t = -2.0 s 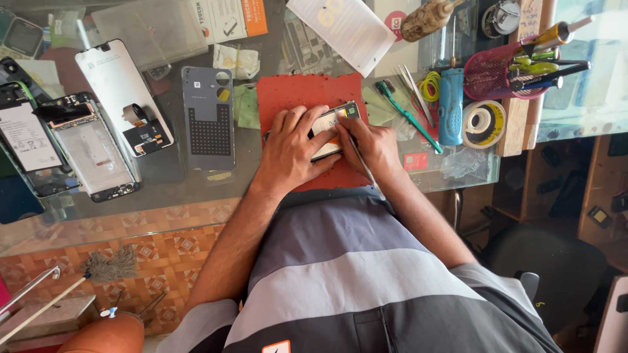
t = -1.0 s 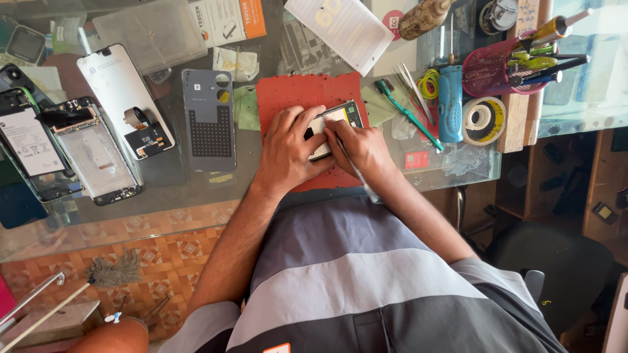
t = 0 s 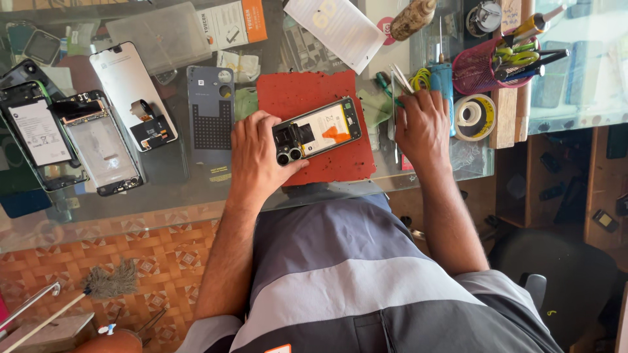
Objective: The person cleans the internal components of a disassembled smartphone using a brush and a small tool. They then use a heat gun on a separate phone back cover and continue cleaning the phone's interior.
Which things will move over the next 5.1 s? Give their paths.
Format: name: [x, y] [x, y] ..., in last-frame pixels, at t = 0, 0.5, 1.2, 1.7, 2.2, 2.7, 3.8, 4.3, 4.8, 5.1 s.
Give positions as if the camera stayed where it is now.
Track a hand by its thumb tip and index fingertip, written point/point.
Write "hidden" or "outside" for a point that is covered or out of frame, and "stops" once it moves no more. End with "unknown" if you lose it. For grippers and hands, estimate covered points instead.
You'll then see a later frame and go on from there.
opened smartphone with orange battery tab: [316, 131] [313, 125] [300, 131] [304, 120] stops
green toothbrush: [394, 96] [415, 74] [288, 91] [330, 108] [355, 129] [355, 128] [319, 88] [363, 135] [350, 124] [341, 94]
left hand: [304, 163]/[279, 119] [305, 136]/[270, 104] [281, 98]/[281, 91] [286, 92]/[280, 89] [292, 95]/[282, 91] stops
right hand: [401, 109]/[405, 93] [419, 90]/[418, 64] [310, 109]/[283, 80] [351, 126]/[325, 99] [378, 145]/[352, 119] [374, 143]/[347, 115] [334, 109]/[313, 74] [386, 146]/[356, 120] [373, 142]/[345, 114] [359, 117]/[338, 84]

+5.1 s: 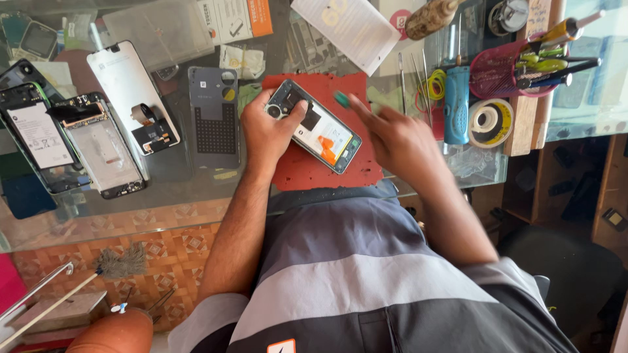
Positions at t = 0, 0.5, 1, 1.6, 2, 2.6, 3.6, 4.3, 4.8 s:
opened smartphone with orange battery tab: [314, 126] [313, 128] [314, 127] [314, 129] [318, 128] [315, 128] [316, 129] [318, 131] [324, 135]
green toothbrush: [353, 108] [379, 159] [368, 160] [319, 104] [372, 132] [328, 109] [336, 117] [350, 109] [341, 115]
left hand: [302, 104]/[292, 96] [302, 104]/[291, 97] [304, 105]/[291, 95] [307, 103]/[298, 99] [305, 105]/[297, 100] [306, 104]/[297, 100] [307, 103]/[297, 100] [312, 110]/[299, 100] [320, 112]/[306, 97]
right hand: [372, 131]/[350, 97] [402, 183]/[377, 151] [380, 182]/[366, 147] [339, 121]/[319, 90] [392, 151]/[367, 125] [354, 128]/[328, 98] [366, 136]/[334, 102] [343, 117]/[348, 115] [341, 117]/[347, 113]

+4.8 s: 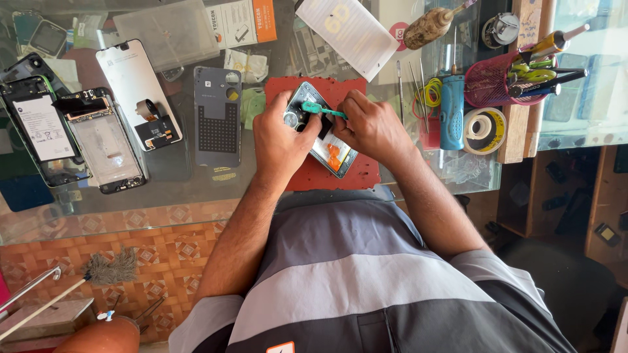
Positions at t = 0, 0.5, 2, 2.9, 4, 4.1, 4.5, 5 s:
opened smartphone with orange battery tab: [322, 132] [324, 132] [320, 129] [317, 119] [318, 124] [320, 123] [318, 123] [322, 133]
green toothbrush: [339, 115] [339, 114] [346, 91] [323, 146] [387, 165] [393, 162] [415, 101] [402, 106]
left hand: [318, 111]/[304, 96] [322, 114]/[307, 96] [313, 109]/[303, 96] [238, 83]/[300, 70] [296, 88]/[300, 72] [295, 88]/[300, 72] [274, 102]/[274, 78] [317, 146]/[272, 108]
right hand: [338, 117]/[344, 113] [341, 121]/[348, 112] [341, 103]/[342, 83] [325, 159]/[297, 136] [390, 180]/[375, 152] [389, 177]/[376, 152] [409, 131]/[422, 93] [558, 60]/[586, 41]

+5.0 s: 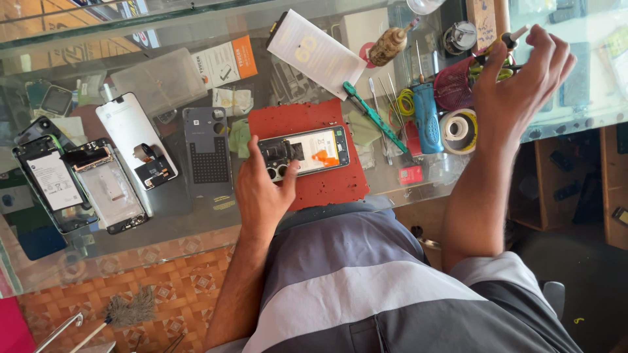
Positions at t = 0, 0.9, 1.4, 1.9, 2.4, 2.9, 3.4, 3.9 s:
opened smartphone with orange battery tab: [303, 153] [321, 156] [319, 140] [317, 144] [313, 147] [308, 160] [298, 161] [307, 160]
yellow and black screwdriver: [502, 45] [530, 42] [508, 43] [497, 52] stops
left hand: [299, 165]/[254, 136] [314, 187]/[296, 140] [304, 155]/[300, 138] [294, 153]/[298, 141] [284, 141]/[263, 118] [297, 190]/[275, 138] [292, 196]/[229, 148] [288, 192]/[227, 153]
right hand: [505, 61]/[525, 42] [569, 17]/[560, 29] [503, 43]/[540, 14] [363, 128]/[371, 90] [343, 143]/[341, 128] [334, 149]/[328, 132] [302, 165]/[278, 142] [270, 178]/[264, 173]

